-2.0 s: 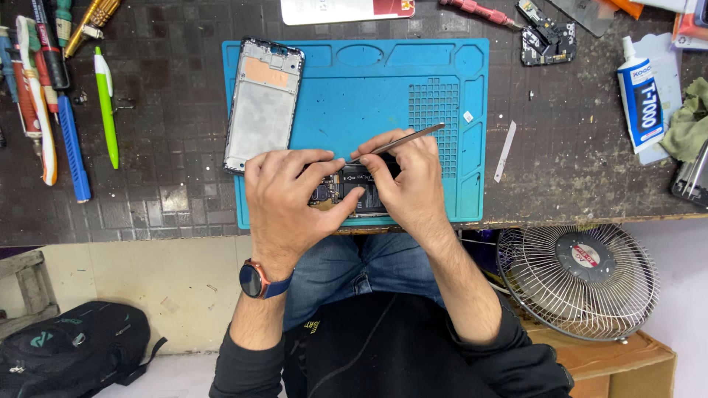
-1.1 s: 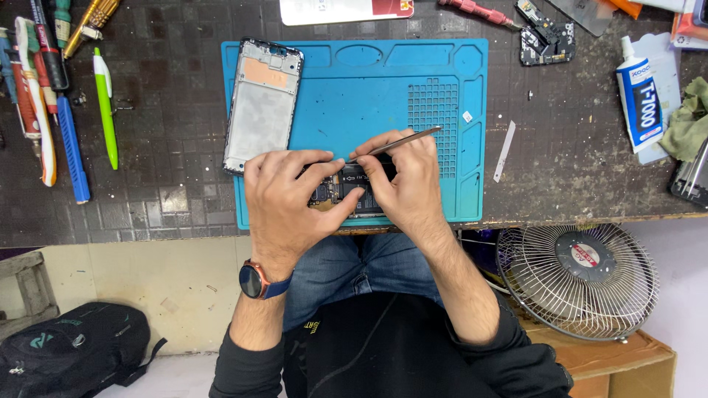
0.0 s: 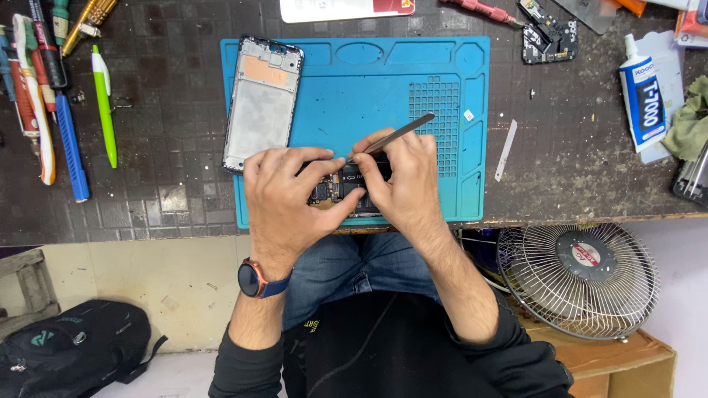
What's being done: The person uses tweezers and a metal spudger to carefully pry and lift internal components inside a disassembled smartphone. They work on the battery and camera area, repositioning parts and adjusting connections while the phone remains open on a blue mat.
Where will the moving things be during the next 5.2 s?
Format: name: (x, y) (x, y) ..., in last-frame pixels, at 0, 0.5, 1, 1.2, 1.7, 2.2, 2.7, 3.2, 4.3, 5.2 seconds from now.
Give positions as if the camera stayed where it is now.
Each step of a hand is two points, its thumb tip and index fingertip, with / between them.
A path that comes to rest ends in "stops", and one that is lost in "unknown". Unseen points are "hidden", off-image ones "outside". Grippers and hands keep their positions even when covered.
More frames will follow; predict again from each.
silver pointed tweezers: (393, 137) (395, 137) (397, 137) (397, 137) (400, 136) (398, 139) (484, 134) (406, 165) (406, 137) (416, 131)
left hand: (357, 192)/(338, 168) (357, 192)/(338, 167) (357, 191)/(338, 167) (357, 191)/(338, 167) (357, 193)/(333, 165) (354, 193)/(327, 161) (311, 186)/(303, 176) (298, 186)/(299, 172) (323, 191)/(312, 164) (314, 187)/(309, 163)
right hand: (359, 155)/(361, 153) (362, 155)/(364, 154) (366, 155)/(365, 153) (367, 155)/(366, 153) (367, 154)/(367, 152) (361, 155)/(365, 152) (439, 149)/(437, 143) (402, 177)/(404, 153) (398, 153)/(402, 133) (343, 169)/(326, 158)

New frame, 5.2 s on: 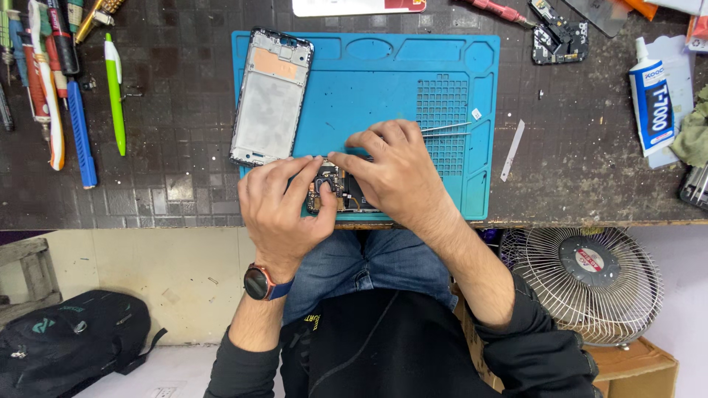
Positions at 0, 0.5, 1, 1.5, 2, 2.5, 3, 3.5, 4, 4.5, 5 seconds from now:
right hand: (351, 167)/(335, 155) (352, 166)/(340, 152) (355, 164)/(343, 152) (357, 165)/(347, 154) (362, 163)/(349, 155) (363, 163)/(349, 154) (362, 161)/(350, 154) (365, 162)/(350, 153) (365, 160)/(350, 153) (364, 160)/(350, 153) (359, 165)/(338, 157)

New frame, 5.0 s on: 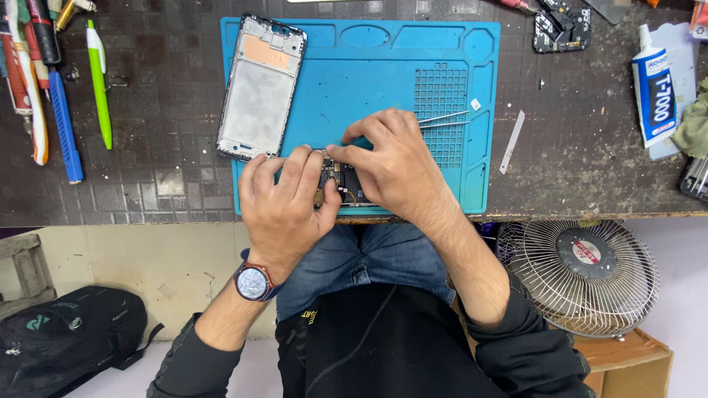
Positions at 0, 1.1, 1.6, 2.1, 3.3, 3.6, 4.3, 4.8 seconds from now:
opened smartphone with exposed battery: (354, 180) (354, 180) (360, 181) (355, 187) (400, 203) (368, 190) (364, 171) (369, 173)
left hand: (328, 180)/(317, 151) (326, 178)/(322, 152) (321, 179)/(306, 146) (317, 200)/(275, 170) (356, 221)/(349, 197) (329, 196)/(327, 174) (329, 170)/(316, 137) (353, 209)/(324, 137)
right hand: (354, 159)/(332, 150) (379, 148)/(358, 137) (361, 207)/(363, 145) (357, 211)/(362, 148) (403, 217)/(403, 195) (394, 227)/(386, 208) (434, 173)/(435, 162) (427, 118)/(434, 114)

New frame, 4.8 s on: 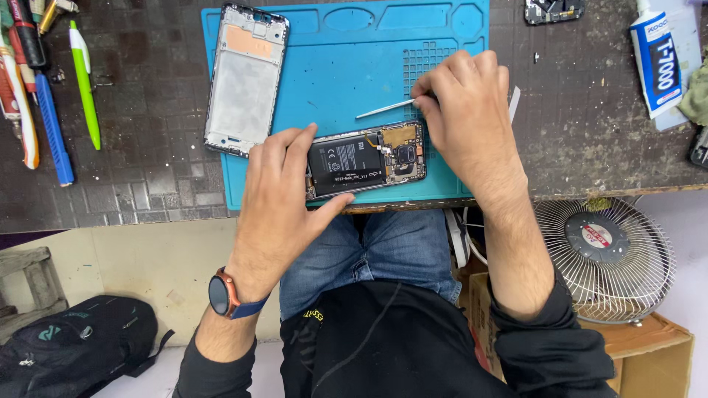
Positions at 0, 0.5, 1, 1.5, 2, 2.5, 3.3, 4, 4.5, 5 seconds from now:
silver pointed tweezers: (405, 103) (557, 107) (466, 185) (451, 186) (442, 194) (464, 189) (638, 123) (578, 102) stops
long metal spudger-like tool: hidden hidden hidden hidden hidden hidden outside outside (607, 170) (477, 188)
left hand: (345, 198)/(308, 126) (350, 201)/(316, 130) (356, 199)/(336, 145) (368, 199)/(358, 159) (368, 199)/(357, 157) (370, 196)/(361, 156) (392, 194)/(388, 154) (369, 200)/(361, 163) (375, 196)/(367, 161) (374, 199)/(366, 164)
right hand: (417, 100)/(423, 95) (527, 118)/(533, 114) (438, 191)/(456, 180) (421, 191)/(438, 182) (411, 195)/(430, 184) (430, 194)/(447, 185) (628, 143)/(643, 132) outside (561, 162)/(581, 154) (431, 200)/(441, 187)

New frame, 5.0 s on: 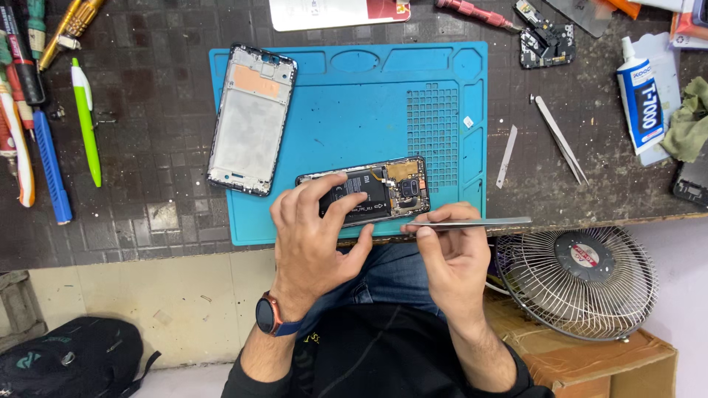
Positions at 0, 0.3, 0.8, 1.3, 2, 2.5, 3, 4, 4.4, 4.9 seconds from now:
long metal spudger-like tool: (469, 223) (460, 229) (446, 227) (442, 229) (457, 225) (467, 224) (480, 221) (434, 218) (428, 227) (416, 215)
left hand: (368, 228)/(361, 196) (368, 227)/(362, 196) (369, 226)/(361, 195) (370, 227)/(362, 197) (369, 226)/(369, 203) (374, 226)/(389, 215) (372, 226)/(394, 218) (372, 231)/(397, 215) stops
right hand: (424, 229)/(434, 217) (419, 228)/(427, 217) (407, 223)/(414, 214) (406, 222)/(413, 216) (414, 219)/(422, 213) (427, 219)/(432, 213) (449, 220)/(451, 213) (425, 217)/(427, 203) (412, 220)/(415, 205) (413, 219)/(417, 201)

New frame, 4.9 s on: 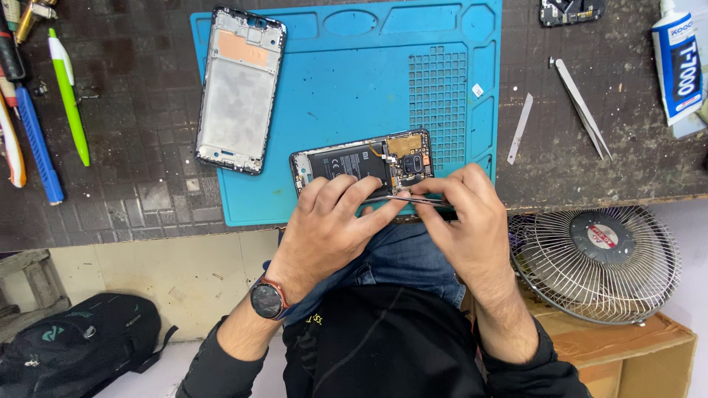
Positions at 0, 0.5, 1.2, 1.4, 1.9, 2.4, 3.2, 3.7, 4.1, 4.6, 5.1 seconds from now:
long metal spudger-like tool: (418, 199) (458, 207) (440, 222) (437, 225) (437, 220) (444, 222) (437, 237) (447, 241) (439, 237) (444, 236) (445, 235)
right hand: (417, 202)/(421, 184) (434, 196)/(439, 184) (430, 200)/(426, 187) (427, 202)/(421, 189) (427, 197)/(418, 187) (426, 198)/(426, 184) (434, 208)/(411, 185) (435, 201)/(426, 186) (431, 209)/(418, 190) (437, 196)/(416, 190) (440, 205)/(419, 188)

